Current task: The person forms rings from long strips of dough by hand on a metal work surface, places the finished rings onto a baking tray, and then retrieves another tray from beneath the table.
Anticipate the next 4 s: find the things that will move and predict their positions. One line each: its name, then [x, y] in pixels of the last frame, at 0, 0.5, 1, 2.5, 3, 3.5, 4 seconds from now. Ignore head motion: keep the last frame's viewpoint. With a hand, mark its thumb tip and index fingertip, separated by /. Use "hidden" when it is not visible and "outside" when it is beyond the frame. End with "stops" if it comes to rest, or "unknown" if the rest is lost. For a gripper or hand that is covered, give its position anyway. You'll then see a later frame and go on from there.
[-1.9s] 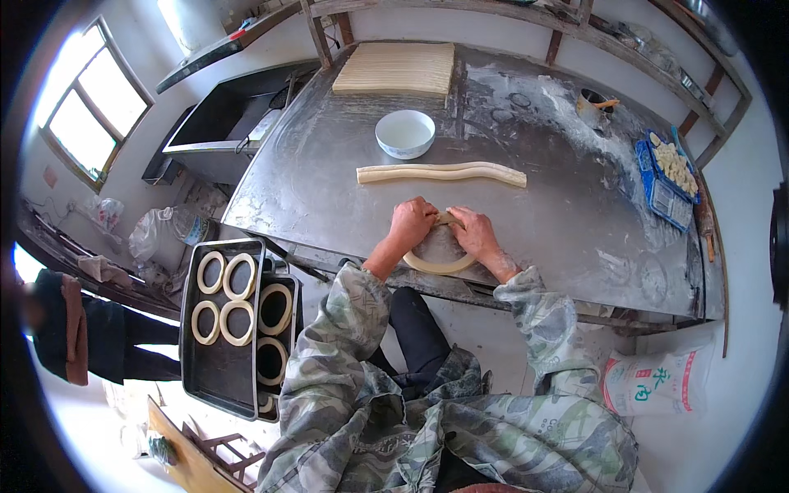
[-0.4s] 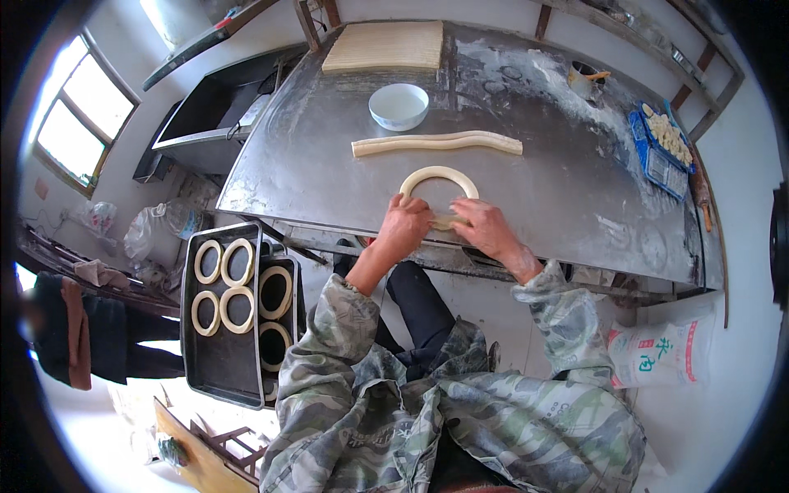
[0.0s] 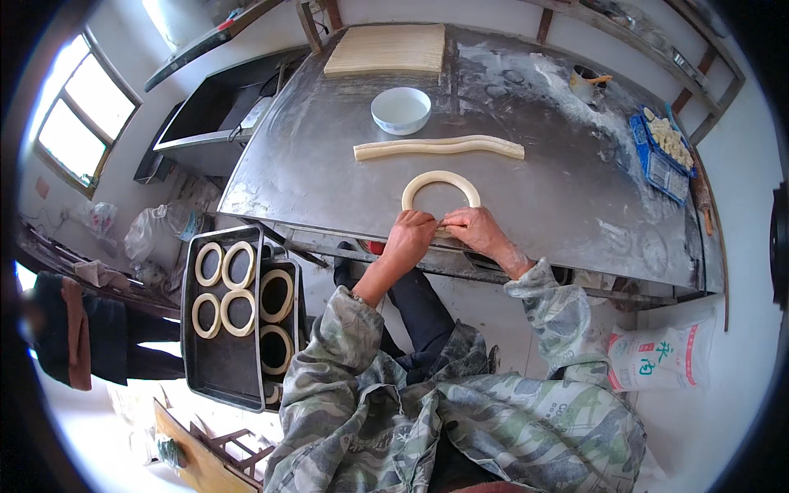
pale dough ring: [441, 203] [440, 204] [442, 203] [440, 205] [408, 226] [240, 335] [198, 366]
left hand: [432, 232]/[437, 225] [446, 234]/[447, 226] [434, 237]/[438, 228] [411, 196]/[407, 193] [379, 210]/[387, 204] [227, 340]/[228, 330] [226, 359]/[214, 359]
right hand: [448, 227]/[444, 224] [463, 227]/[455, 218] [448, 231]/[446, 227] [468, 192]/[474, 188] [443, 196]/[434, 190] [253, 305]/[248, 293] [259, 327]/[261, 323]

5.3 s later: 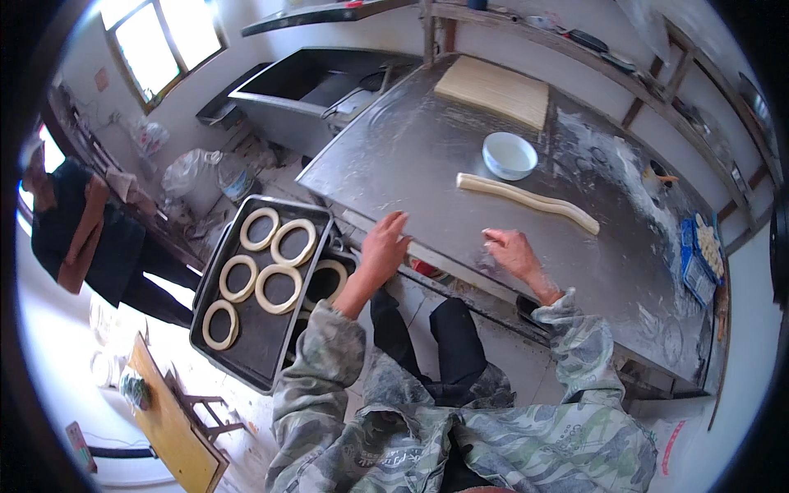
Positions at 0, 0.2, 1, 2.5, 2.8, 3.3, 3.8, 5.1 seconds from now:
length of pale dough: [529, 202] [529, 202] [524, 206] [531, 240] stops
left hand: [409, 240]/[404, 216] [474, 211]/[477, 191] [478, 213]/[478, 209] [514, 264]/[519, 255] [515, 266]/[520, 257] [515, 266]/[521, 258] [516, 256]/[521, 252] [520, 264]/[519, 263]
right hand: [490, 245]/[485, 234] [552, 230]/[553, 216] [564, 229]/[561, 216] [547, 263]/[549, 259] [534, 272]/[533, 266] [530, 269]/[528, 259] [536, 263]/[537, 260] [535, 258]/[530, 252]

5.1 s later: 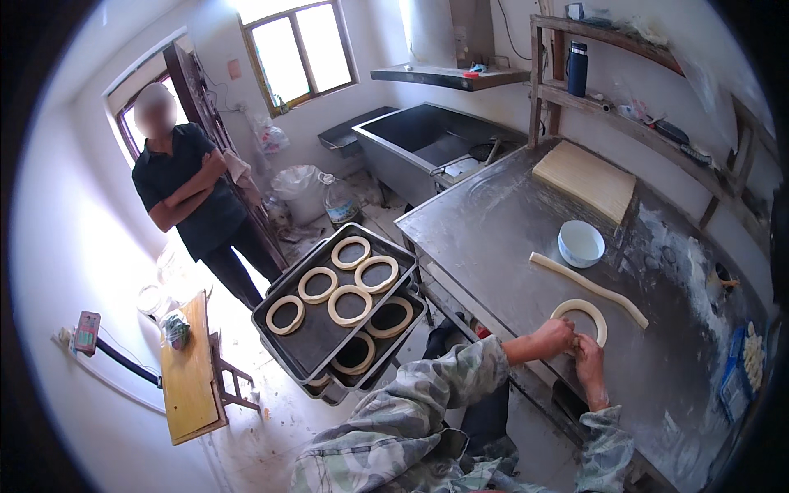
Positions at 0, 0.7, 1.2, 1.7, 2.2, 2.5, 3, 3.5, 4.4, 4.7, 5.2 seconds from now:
length of pale dough: [577, 328] [580, 327] [579, 329] [576, 327] [576, 327] [576, 327] [578, 328] [573, 328] [563, 333] stops
left hand: [565, 347]/[564, 345] [573, 347]/[573, 344] [569, 350]/[574, 344] [569, 348]/[571, 344] [563, 348]/[566, 346] [561, 347]/[565, 344] [557, 346]/[561, 343] [554, 315]/[552, 307] [552, 306]/[559, 301] [556, 311]/[560, 309] [566, 315]/[565, 311]
right hand: [579, 343]/[576, 337] [581, 340]/[585, 334] [581, 342]/[584, 328] [581, 350]/[581, 339] [571, 351]/[572, 352] [573, 350]/[574, 353] [567, 350]/[568, 353] [594, 327]/[603, 323] [592, 321]/[597, 313] [579, 318]/[579, 312] [579, 316]/[578, 308]

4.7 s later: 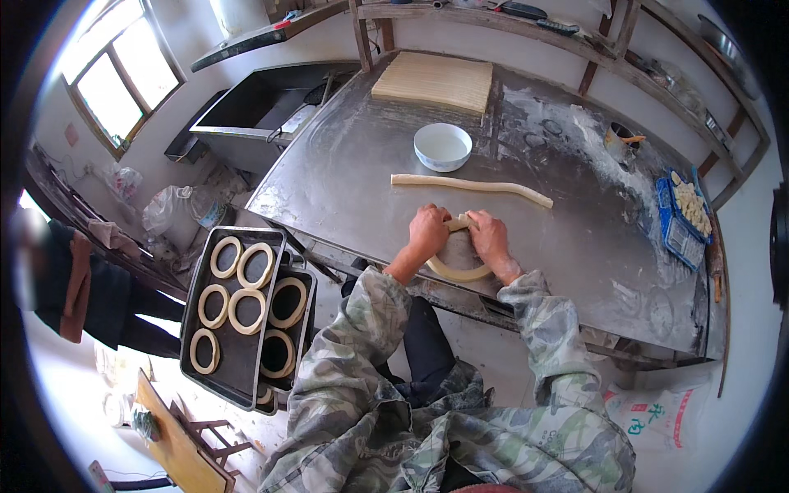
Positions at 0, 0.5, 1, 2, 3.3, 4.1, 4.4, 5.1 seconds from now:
left hand: [443, 225]/[447, 220] [457, 224]/[454, 220] [461, 223]/[457, 222] [463, 227]/[461, 225] [458, 235]/[458, 228] [459, 233]/[457, 232] [461, 234]/[458, 231] [454, 227]/[450, 227]
right hand: [471, 223]/[468, 216] [471, 221]/[466, 213] [471, 220]/[466, 212] [460, 234]/[461, 210] [472, 237]/[466, 210] [462, 251]/[459, 225] [469, 252]/[466, 226] [458, 237]/[452, 224]

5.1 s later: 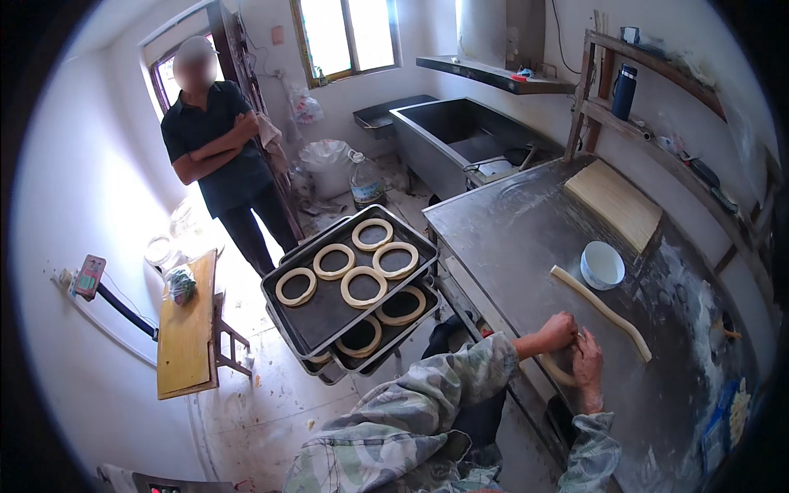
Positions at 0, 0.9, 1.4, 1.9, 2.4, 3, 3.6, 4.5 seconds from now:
length of pale dough: [567, 356] [567, 354] [575, 355] [582, 345] [580, 345] [581, 346] [581, 347] [573, 347]
left hand: [573, 336]/[570, 335] [575, 334]/[574, 332] [557, 333]/[558, 326] [546, 361]/[556, 354] [551, 365]/[558, 361] [562, 375]/[569, 368] [551, 369]/[559, 365] [553, 327]/[550, 321]
right hand: [574, 346]/[576, 333] [584, 346]/[590, 332] [596, 353]/[599, 345] [573, 379]/[582, 365] [563, 369]/[565, 357] [574, 375]/[582, 351] [563, 373]/[564, 363] [591, 348]/[597, 348]

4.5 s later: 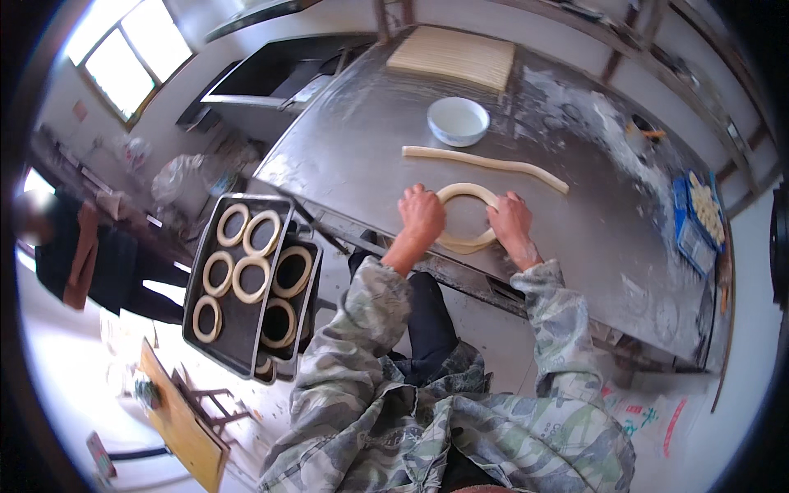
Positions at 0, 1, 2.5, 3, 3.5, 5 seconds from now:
length of pale dough: [465, 218] [219, 311] [228, 329] [240, 322] stops
length of pale dough: [487, 163] [487, 163] [487, 163] [487, 163] [485, 166] [484, 206]
left hand: [437, 207]/[431, 202] [216, 308]/[217, 297] [258, 286]/[247, 281] [424, 171]/[425, 152] [421, 167]/[422, 164] [467, 234]/[471, 225]
right hand: [493, 205]/[500, 203] [240, 279]/[239, 271] [397, 273]/[391, 267] [517, 194]/[517, 184] [544, 179]/[545, 175] [487, 237]/[488, 230]

